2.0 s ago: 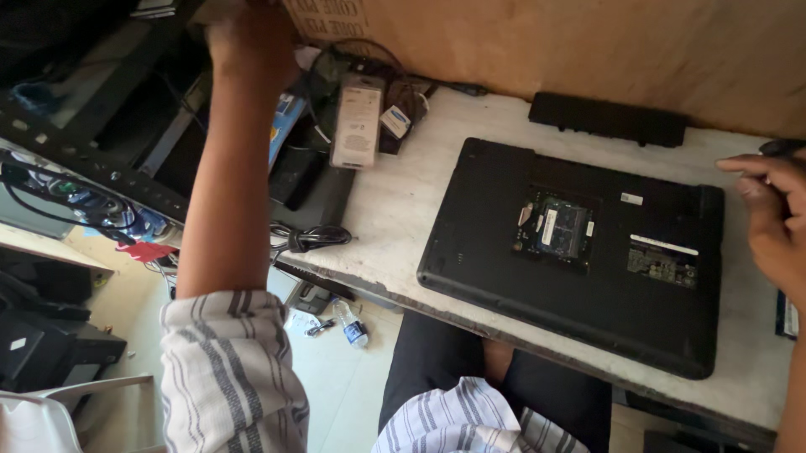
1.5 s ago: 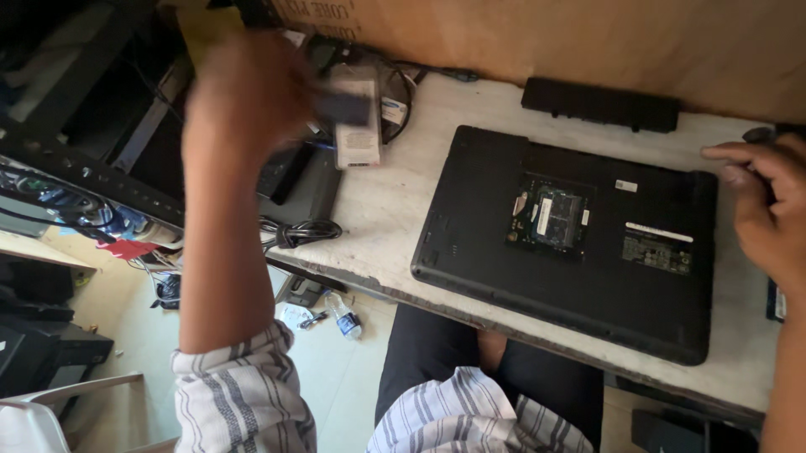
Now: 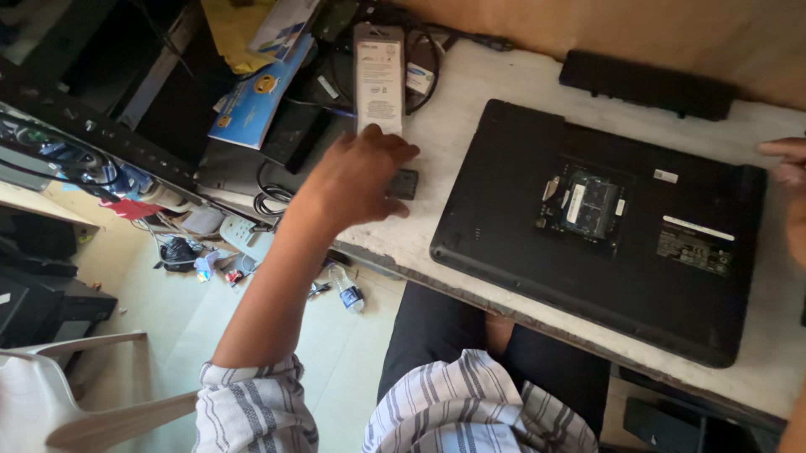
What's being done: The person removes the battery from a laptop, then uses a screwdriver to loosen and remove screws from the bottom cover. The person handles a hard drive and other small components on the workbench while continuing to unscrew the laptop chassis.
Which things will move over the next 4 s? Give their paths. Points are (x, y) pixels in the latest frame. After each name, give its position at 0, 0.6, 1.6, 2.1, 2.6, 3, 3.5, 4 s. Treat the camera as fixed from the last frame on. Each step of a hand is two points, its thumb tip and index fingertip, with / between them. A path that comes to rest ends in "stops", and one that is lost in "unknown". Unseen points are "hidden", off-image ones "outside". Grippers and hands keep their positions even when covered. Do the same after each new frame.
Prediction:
green-handled screwdriver: hidden outside outside outside (773, 161) (725, 150) (718, 163) (727, 164)
left hand: (404, 210)/(417, 148) (396, 197)/(397, 169) (595, 127)/(610, 110) (591, 128)/(605, 113) (571, 123)/(594, 111) (568, 127)/(590, 114) (573, 130)/(590, 121) (609, 145)/(623, 133)
right hand: (772, 167)/(757, 163) (791, 165)/(771, 168) outside outside (799, 146)/outside (708, 159)/(772, 105) (693, 151)/(754, 111) (720, 153)/(761, 121)

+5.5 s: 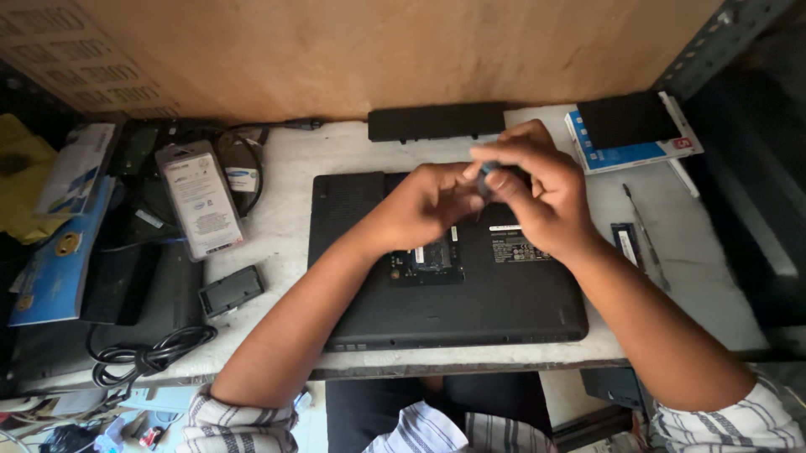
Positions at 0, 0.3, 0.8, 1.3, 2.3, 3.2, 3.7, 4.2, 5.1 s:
green-handled screwdriver: (486, 182) (488, 182) (497, 173) (486, 183) (482, 186) (495, 173) (516, 157) (500, 170) (440, 263)
left hand: (484, 207)/(499, 193) (489, 207)/(487, 185) (465, 196)/(476, 180) (435, 195)/(467, 180) (450, 189)/(468, 182) (453, 210)/(473, 193) (446, 217)/(453, 220) (215, 278)/(213, 276) (387, 228)/(394, 219)
right hand: (483, 181)/(476, 152) (470, 188)/(474, 155) (490, 163)/(502, 112) (475, 182)/(481, 135) (469, 198)/(467, 153) (500, 169)/(496, 119) (533, 153)/(553, 103) (508, 157)/(506, 154) (452, 261)/(443, 214)

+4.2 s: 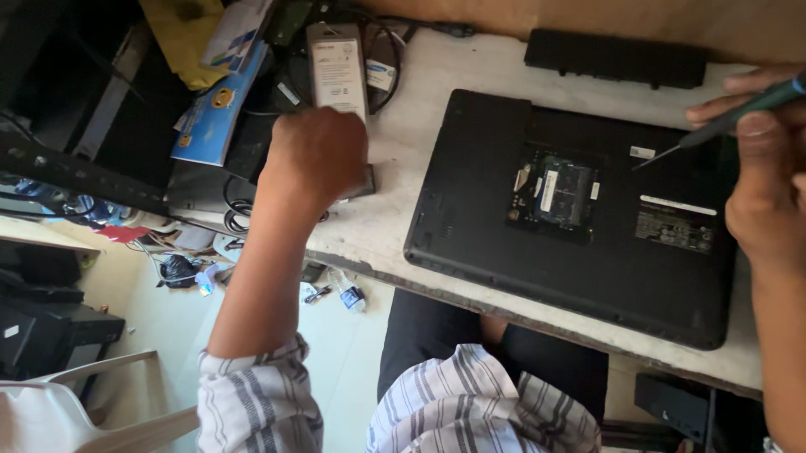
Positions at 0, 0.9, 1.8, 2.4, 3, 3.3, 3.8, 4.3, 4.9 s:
green-handled screwdriver: (718, 127) (612, 215) (670, 252) (661, 287) (692, 279) (682, 303) (673, 336) (718, 327) (694, 320)
left hand: (342, 158)/(340, 155) (546, 158)/(557, 149) (523, 144)/(538, 129) (525, 135)/(538, 125) (528, 134)/(537, 125) (532, 135)/(539, 130) (534, 136)/(546, 128) (625, 276)/(674, 258) (669, 341)/(689, 319)
right hand: (747, 111)/(736, 108) (624, 217)/(651, 157) (674, 264)/(704, 202) (655, 306)/(679, 266) (680, 303)/(733, 258) (674, 310)/(715, 281) (659, 337)/(670, 312) (701, 328)/(729, 285) (703, 340)/(708, 296)

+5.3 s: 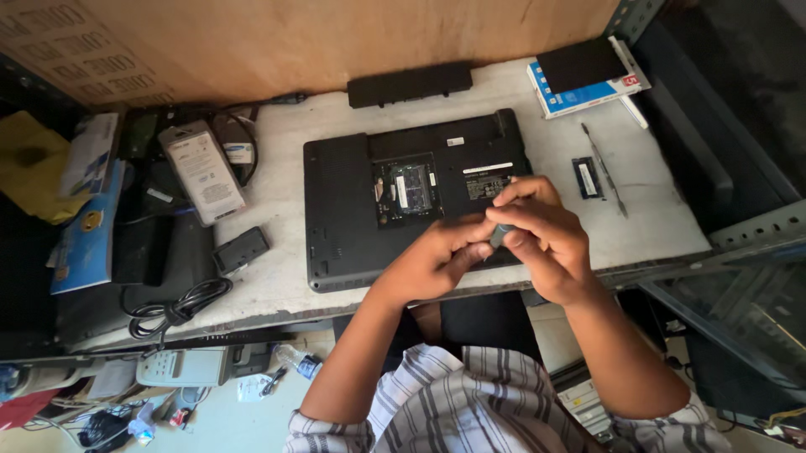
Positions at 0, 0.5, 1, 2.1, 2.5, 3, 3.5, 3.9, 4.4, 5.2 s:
green-handled screwdriver: (499, 237) (504, 244) (503, 234) (605, 181) (608, 199) (578, 218) (575, 220) (558, 229) (549, 221) (544, 230)
left hand: (496, 260)/(508, 234) (499, 259)/(497, 241) (456, 239)/(469, 224) (231, 255)/(228, 258) (253, 225)/(242, 212) (422, 212)/(411, 195) (494, 238)/(496, 218) (547, 244)/(548, 217) (549, 243)/(554, 220) (542, 246)/(541, 229)
right hand: (503, 239)/(492, 212) (496, 249)/(498, 213) (499, 228)/(510, 189) (626, 167)/(621, 172) (611, 196)/(648, 155) (555, 225)/(582, 188) (563, 218)/(574, 192) (545, 240)/(555, 203) (549, 220)/(543, 196) (539, 229)/(538, 204)

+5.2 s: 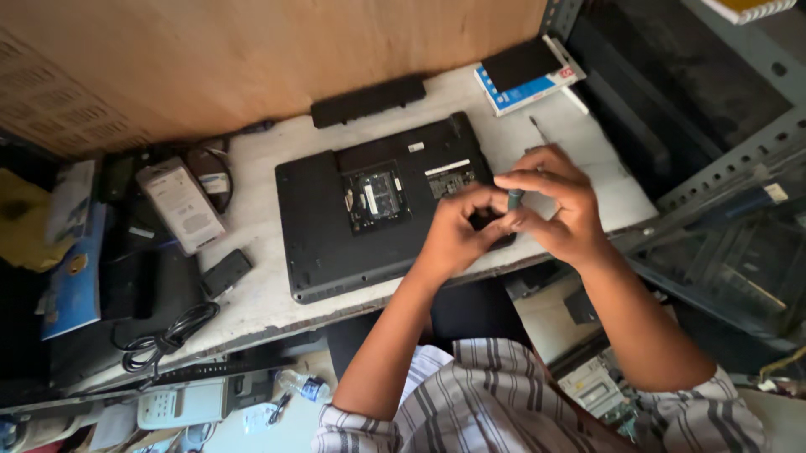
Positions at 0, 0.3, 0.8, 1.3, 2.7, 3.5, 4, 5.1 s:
green-handled screwdriver: (514, 205) (508, 204) (515, 196) (527, 187) (535, 182) (467, 160) (354, 209) (265, 230)
left hand: (517, 222)/(513, 207) (517, 224)/(513, 207) (515, 228)/(503, 194) (486, 218)/(497, 194) (498, 228)/(505, 201) (228, 292)/(229, 286) (255, 285)/(256, 260) (292, 300)/(270, 252)
right hand: (507, 202)/(502, 179) (503, 200)/(494, 175) (503, 208)/(510, 168) (519, 180)/(531, 139) (528, 174)/(546, 130) (475, 149)/(479, 131) (352, 198)/(341, 164) (259, 224)/(231, 196)

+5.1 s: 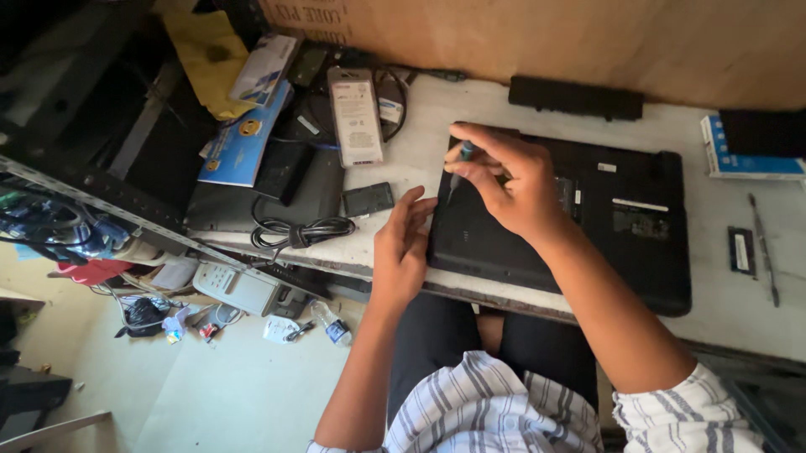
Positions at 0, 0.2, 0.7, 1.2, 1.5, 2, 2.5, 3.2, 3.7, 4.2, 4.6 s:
green-handled screwdriver: (458, 171) (463, 173) (459, 167) (447, 162) (446, 169) (446, 165) (444, 171) (451, 164) (415, 177) (437, 192) (470, 164)
left hand: (415, 241)/(421, 188) (413, 242)/(423, 192) (418, 239)/(430, 195) (440, 190)/(444, 173) (441, 189)/(439, 177) (437, 187)/(443, 173) (448, 188)/(442, 178) (452, 187)/(438, 176) (447, 185)/(440, 175) (447, 203)/(446, 175) (418, 199)/(433, 179)
right hand: (454, 162)/(452, 124) (454, 164)/(464, 131) (451, 161)/(455, 126) (438, 160)/(433, 137) (429, 176)/(435, 141) (440, 166)/(436, 134) (444, 169)/(438, 138) (441, 168)/(443, 127) (437, 173)/(426, 142) (431, 181)/(431, 141) (462, 158)/(476, 111)

